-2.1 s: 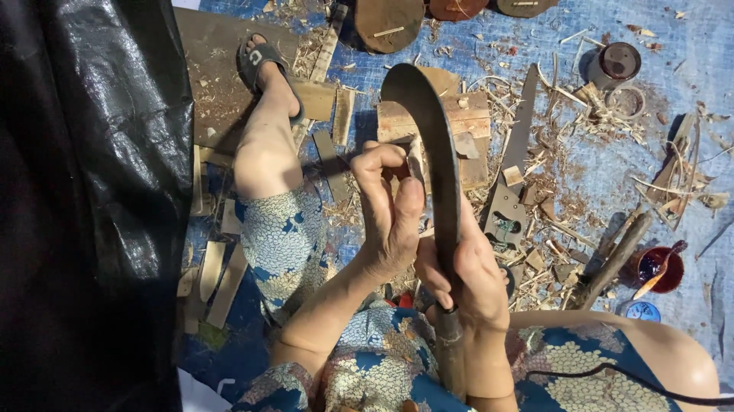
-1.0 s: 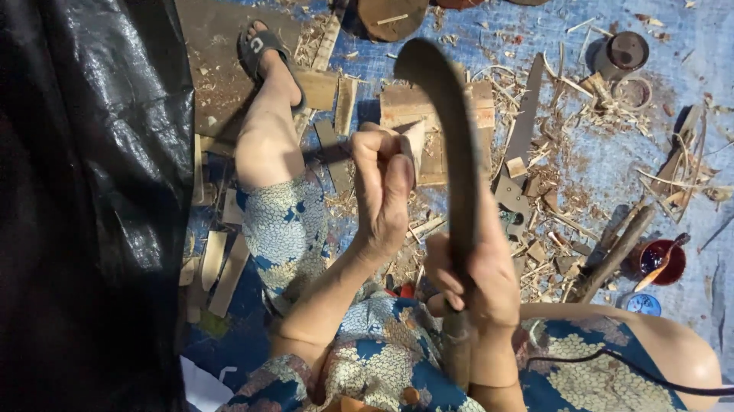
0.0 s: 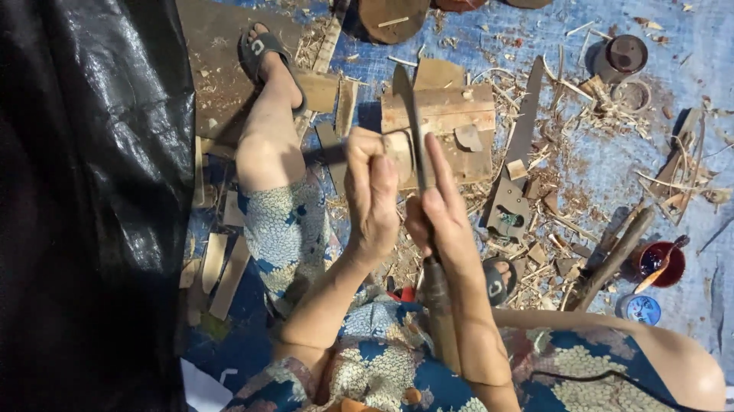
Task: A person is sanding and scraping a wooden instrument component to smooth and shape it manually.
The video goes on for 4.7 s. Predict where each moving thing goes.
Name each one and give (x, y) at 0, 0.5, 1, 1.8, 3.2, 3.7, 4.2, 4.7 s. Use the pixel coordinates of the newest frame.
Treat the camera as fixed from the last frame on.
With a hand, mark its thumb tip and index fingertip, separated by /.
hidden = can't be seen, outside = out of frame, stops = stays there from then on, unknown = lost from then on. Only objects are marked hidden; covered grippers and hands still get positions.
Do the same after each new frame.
curved machete with wooden handle: (425, 212) (458, 207) (480, 194) (457, 195) (415, 191) (421, 190) (428, 194) (441, 196)
long pale wooden piece: (397, 151) (391, 136) (386, 122) (351, 109) (362, 110) (370, 97) (367, 91) (361, 89)
left hand: (381, 157)/(392, 166) (357, 137)/(360, 133) (330, 96)/(345, 100) (318, 69)/(238, 66) (291, 113)/(321, 97) (327, 64)/(320, 53) (325, 46)/(317, 31) (378, 74)/(352, 47)
right hand: (431, 192)/(431, 135) (474, 196)/(467, 118) (470, 174)/(484, 119) (455, 153)/(464, 134) (395, 177)/(387, 172) (398, 175)/(391, 166) (410, 171)/(400, 162) (424, 166)/(411, 157)

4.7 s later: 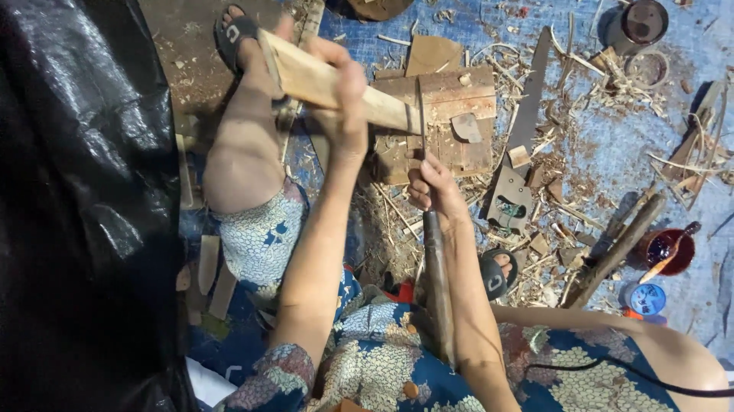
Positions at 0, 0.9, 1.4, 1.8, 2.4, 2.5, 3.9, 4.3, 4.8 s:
curved machete with wooden handle: (431, 220) (475, 237) (474, 229) (467, 261) stops
long pale wooden piece: (342, 92) (379, 131) (385, 139) (380, 170) (368, 209) (373, 216) (380, 223) (381, 225) (377, 229)
small sandpaper piece: (466, 128) (466, 128) (466, 128) (467, 120) (505, 96) (479, 106) (459, 115) (454, 124) (441, 129)
left hand: (360, 74)/(328, 42) (335, 89)/(411, 132) (359, 96)/(418, 134) (362, 138)/(407, 163) (366, 217)/(383, 184) (375, 229)/(392, 183) (382, 247)/(400, 189) (383, 249)/(403, 191) (379, 250)/(399, 195)
right hand: (419, 162)/(405, 152) (475, 193)/(482, 193) (480, 175)/(513, 162) (463, 140)/(472, 113) (508, 105)/(505, 83) (491, 109)/(484, 83) (493, 87)/(486, 50) (493, 94)/(485, 58) (475, 107)/(466, 71)

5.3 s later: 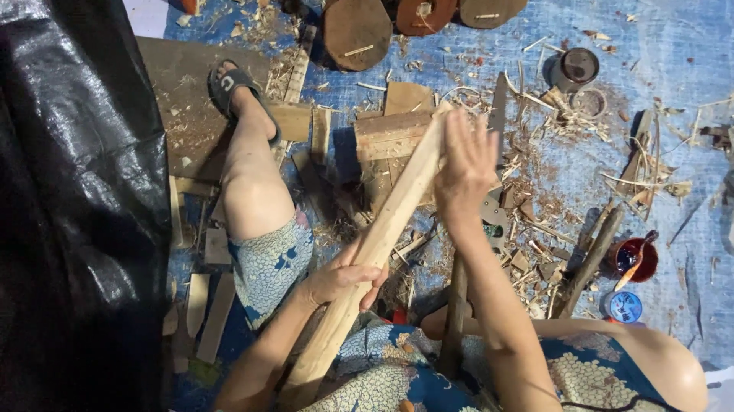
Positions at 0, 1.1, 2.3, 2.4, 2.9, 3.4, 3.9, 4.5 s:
long pale wooden piece: (374, 250) (381, 254) (387, 262) (385, 265) (375, 235) (380, 238) (378, 240) (378, 247)
small sandpaper piece: (447, 126) (493, 124) (555, 143) (563, 143) (521, 144) (516, 140) (504, 129) (492, 128)
left hand: (377, 273)/(392, 220) (373, 288)/(396, 238) (468, 159)/(477, 167) (432, 217)/(439, 177) (365, 220)/(396, 215) (373, 224)/(401, 210) (370, 231)/(394, 214) (380, 229)/(399, 213)
right hand: (455, 138)/(446, 110) (492, 132)/(495, 104) (509, 157)/(517, 132) (513, 155)/(518, 132) (499, 151)/(507, 122) (494, 161)/(494, 129) (482, 154)/(484, 122) (480, 148)/(483, 118)

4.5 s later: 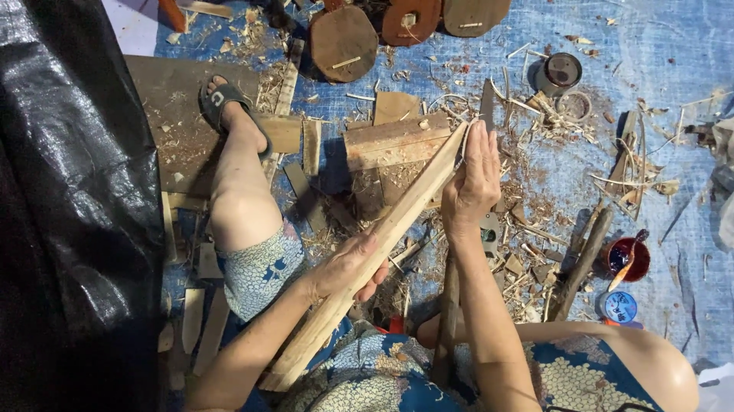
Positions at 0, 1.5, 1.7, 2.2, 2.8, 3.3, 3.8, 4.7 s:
small sandpaper piece: (467, 140) (465, 140) (461, 142) (460, 141) (442, 146) (464, 129) (429, 142) (453, 141)
left hand: (373, 236)/(393, 219) (376, 231)/(400, 216) (376, 232)/(397, 217) (373, 237)/(392, 221) (374, 226)/(398, 213) (376, 231)/(403, 215) (367, 222)/(388, 202) (366, 227)/(392, 212)
right hand: (470, 150)/(472, 121) (471, 150)/(470, 116) (468, 150)/(466, 116) (462, 144)/(462, 116) (439, 147)/(444, 124) (466, 136)/(467, 107) (432, 157)/(428, 127) (457, 147)/(450, 132)

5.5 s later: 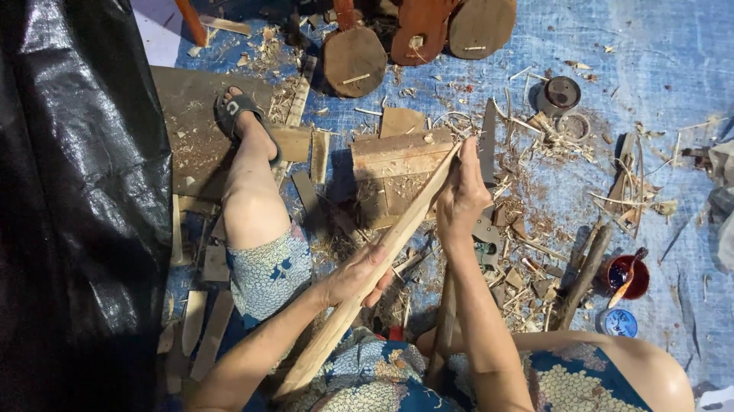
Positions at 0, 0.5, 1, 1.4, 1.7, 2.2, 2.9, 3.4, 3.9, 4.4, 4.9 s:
small sandpaper piece: (461, 158) (472, 156) (467, 157) (469, 154) (460, 154) (461, 153) (452, 155) (473, 153) (467, 152) (452, 151) (474, 147)
left hand: (382, 246)/(400, 229) (388, 249)/(405, 230) (387, 247)/(404, 226) (385, 247)/(405, 228) (384, 248)/(405, 230) (383, 248)/(404, 233) (384, 242)/(408, 231) (388, 251)/(410, 236) (390, 247)/(412, 232) (387, 239)/(412, 226) (390, 246)/(419, 261)
right hand: (459, 161)/(469, 135) (469, 157)/(479, 134) (466, 159)/(475, 133) (462, 155)/(473, 131) (457, 158)/(463, 135) (460, 157)/(467, 133) (448, 160)/(454, 138) (471, 156)/(478, 133) (464, 153)/(475, 131) (448, 162)/(453, 139) (469, 152)/(479, 127)

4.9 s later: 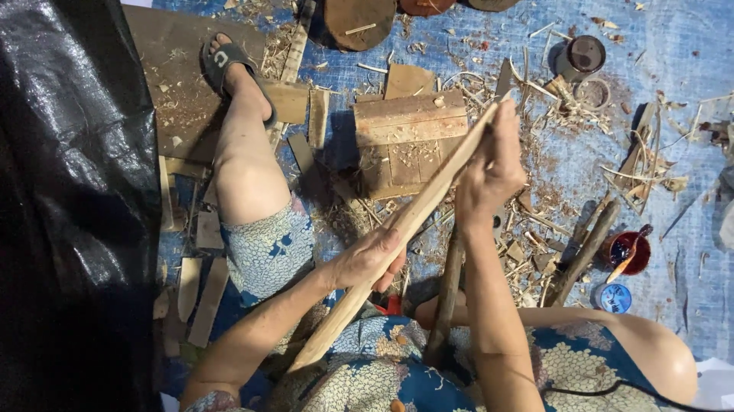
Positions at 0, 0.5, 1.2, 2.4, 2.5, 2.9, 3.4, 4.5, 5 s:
long pale wooden piece: (393, 238) (394, 240) (403, 217) (406, 223) (402, 217) (377, 213) (375, 202) (377, 234) (380, 236)
small sandpaper piece: (495, 120) (500, 130) (492, 121) (497, 115) (463, 126) (401, 148) (401, 156) (520, 106) (515, 135)
left hand: (396, 224)/(424, 240) (398, 226)/(418, 215) (383, 219)/(413, 203) (390, 222)/(421, 206) (388, 210)/(420, 191) (367, 188)/(416, 191) (362, 189)/(393, 167) (367, 220)/(398, 220) (382, 248)/(392, 207)
right hand: (488, 125)/(504, 97) (500, 135)/(513, 104) (488, 138)/(503, 95) (487, 118)/(501, 97) (447, 133)/(458, 114) (394, 157)/(397, 140) (404, 169)/(397, 149) (541, 123)/(527, 110) (507, 135)/(515, 128)

